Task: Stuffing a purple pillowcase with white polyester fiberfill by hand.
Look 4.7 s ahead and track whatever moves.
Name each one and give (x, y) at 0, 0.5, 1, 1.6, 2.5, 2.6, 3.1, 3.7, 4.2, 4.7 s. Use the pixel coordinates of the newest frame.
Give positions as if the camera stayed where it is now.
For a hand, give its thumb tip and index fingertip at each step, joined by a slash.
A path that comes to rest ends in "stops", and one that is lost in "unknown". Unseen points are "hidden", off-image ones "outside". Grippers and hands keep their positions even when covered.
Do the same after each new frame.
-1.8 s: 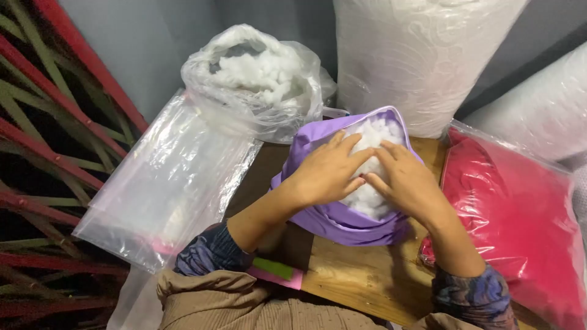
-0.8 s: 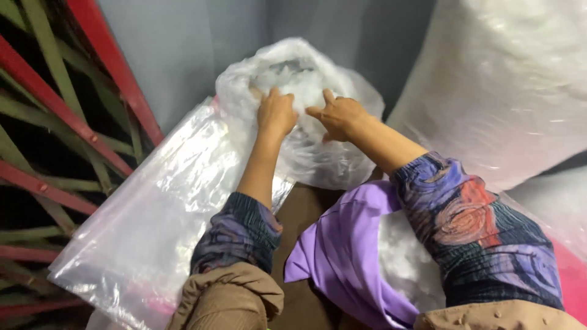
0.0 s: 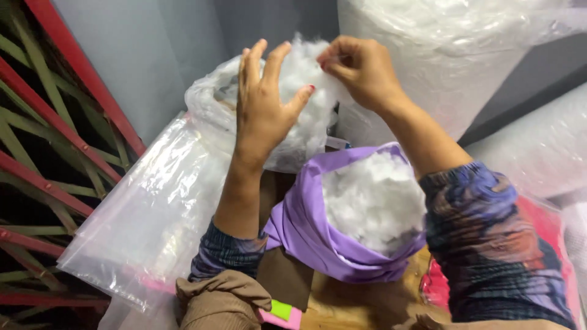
handful of white fiberfill: (307, 81) (276, 57) (282, 74) (343, 48) (400, 155) (392, 151) (398, 159) (408, 169) (412, 173) (427, 189)
left hand: (309, 88)/(287, 47) (275, 75)/(268, 76) (294, 109)/(279, 60) (275, 94)/(265, 71) (400, 165)/(392, 159) (391, 154)/(384, 150) (382, 162)/(379, 151) (383, 174)/(386, 161) (387, 178)/(395, 164) (404, 186)/(408, 176)
right hand: (321, 64)/(320, 63) (280, 62)/(280, 49) (290, 80)/(279, 75) (355, 31)/(364, 21) (379, 190)/(384, 193) (374, 189)/(375, 187) (446, 183)/(457, 162) (455, 180)/(464, 177) (437, 185)/(443, 179) (494, 203)/(507, 202)

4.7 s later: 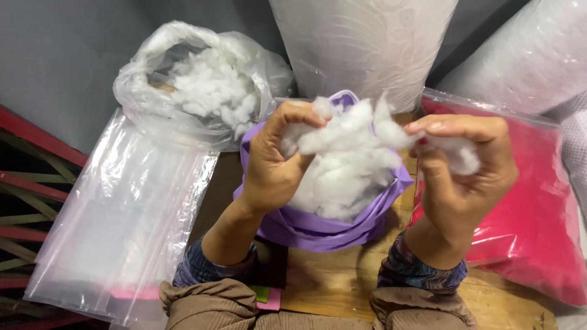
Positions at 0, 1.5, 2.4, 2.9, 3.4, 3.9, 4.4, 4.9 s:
handful of white fiberfill: (347, 136) (314, 134) (335, 150) (402, 125) (330, 147) (334, 158) (346, 141) (331, 149)
left hand: (323, 138)/(319, 126) (323, 142)/(321, 132) (335, 173)/(326, 138) (303, 145)/(312, 132) (321, 155)/(310, 133) (341, 177)/(325, 136) (323, 148)/(311, 143) (343, 166)/(337, 123)
right hand: (425, 136)/(439, 131) (320, 166)/(329, 154) (360, 144)/(365, 137) (410, 117)/(417, 113) (345, 155)/(349, 130) (332, 172)/(336, 137) (386, 132)/(394, 135) (343, 145)/(350, 148)

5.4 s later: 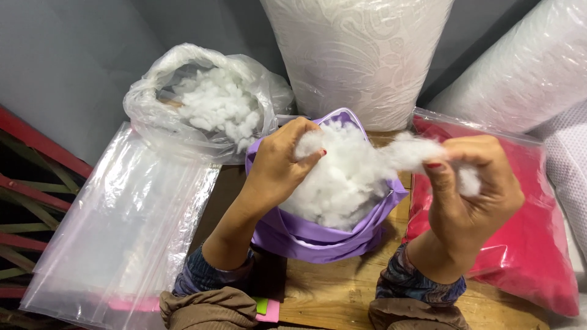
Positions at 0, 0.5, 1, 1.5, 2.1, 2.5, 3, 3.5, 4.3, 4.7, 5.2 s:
handful of white fiberfill: (385, 154) (305, 138) (258, 122) (271, 129) (301, 139) (331, 163) (340, 163) (353, 158) (356, 173) (353, 166) (455, 186)
left hand: (322, 153)/(317, 133) (316, 140)/(310, 127) (237, 98)/(255, 93) (261, 117)/(267, 99) (300, 156)/(291, 109) (317, 183)/(314, 134) (327, 165)/(318, 132) (338, 178)/(339, 163) (337, 184)/(354, 170) (330, 171)/(338, 158) (313, 150)/(309, 141)
right hand: (435, 157)/(445, 157) (348, 182)/(363, 169) (339, 172)/(335, 153) (323, 182)/(313, 171) (385, 174)/(389, 156) (349, 182)/(347, 169) (385, 198)/(383, 184) (353, 172)/(353, 145) (354, 191)/(350, 134) (359, 169)/(361, 160) (451, 175)/(462, 167)

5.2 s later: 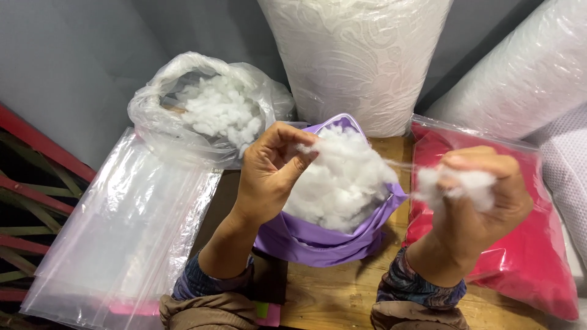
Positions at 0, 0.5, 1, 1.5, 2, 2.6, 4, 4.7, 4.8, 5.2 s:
purple pillowcase: (325, 196) (325, 196) (325, 196) (309, 197) (307, 195) (308, 205) (320, 197) stops
handful of white fiberfill: (451, 185) (334, 167) (399, 168) hidden hidden hidden hidden hidden hidden hidden
left hand: (315, 152)/(311, 144) (331, 175)/(326, 151) (304, 155)/(302, 148) (325, 173)/(331, 157) (288, 189)/(288, 185) (306, 176)/(301, 160) (334, 170)/(335, 131) (296, 161)/(308, 149) (299, 164)/(309, 153) (281, 161)/(289, 148)
right hand: (448, 175)/(458, 167) (330, 176)/(336, 154) (384, 166)/(387, 161) (339, 171)/(341, 158) (320, 203)/(317, 191) (339, 189)/(334, 164) (357, 172)/(361, 149) (357, 185)/(361, 150) (332, 197)/(338, 153) (379, 159)/(375, 142)

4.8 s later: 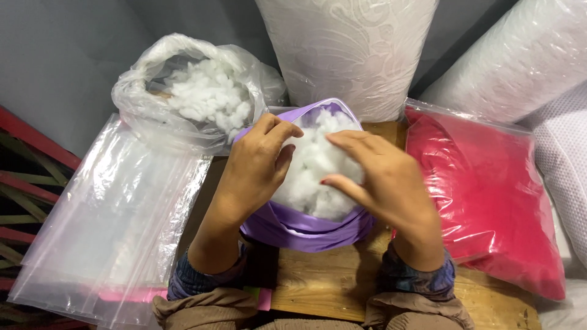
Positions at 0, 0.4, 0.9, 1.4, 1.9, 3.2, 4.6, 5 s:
purple pillowcase: (312, 182) (312, 182) (312, 182) (312, 182) (312, 182) (307, 176) (301, 173) (299, 173)
left hand: (287, 148)/(298, 136) (269, 145)/(277, 131) (297, 183)/(299, 159) (305, 143)/(289, 154) (297, 148)/(292, 152) (295, 166)/(300, 159) (302, 189)/(308, 150) (291, 175)/(301, 139)
right hand: (321, 182)/(328, 135) (371, 141)/(367, 122) (330, 161)/(324, 143) (335, 149)/(336, 118) (344, 145)/(350, 143) (298, 175)/(303, 166) (343, 156)/(344, 151) (324, 177)/(319, 167)

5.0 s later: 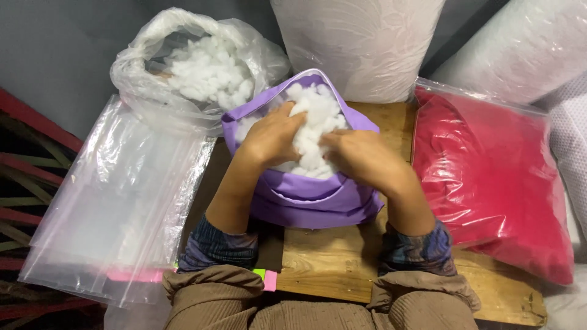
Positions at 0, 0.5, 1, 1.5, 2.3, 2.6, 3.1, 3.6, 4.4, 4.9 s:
purple pillowcase: (305, 154) (310, 155) (315, 162) (317, 157) (325, 141) (324, 141) (324, 142) (331, 133) (313, 130) (317, 126)
left hand: (296, 157)/(307, 119) (294, 143)/(295, 113) (305, 151)/(310, 139) (287, 99)/(285, 97) (297, 98)/(297, 100) (286, 92)/(289, 96) (290, 110)/(289, 113) (295, 103)/(294, 100) (296, 143)/(295, 124) (320, 136)/(326, 92)
right hand: (331, 159)/(326, 148) (293, 140)/(296, 101) (307, 172)/(307, 164) (303, 157)/(304, 154) (328, 145)/(319, 130) (347, 152)/(337, 118) (282, 152)/(289, 149) (315, 156)/(301, 132) (333, 147)/(336, 129) (363, 134)/(358, 101)

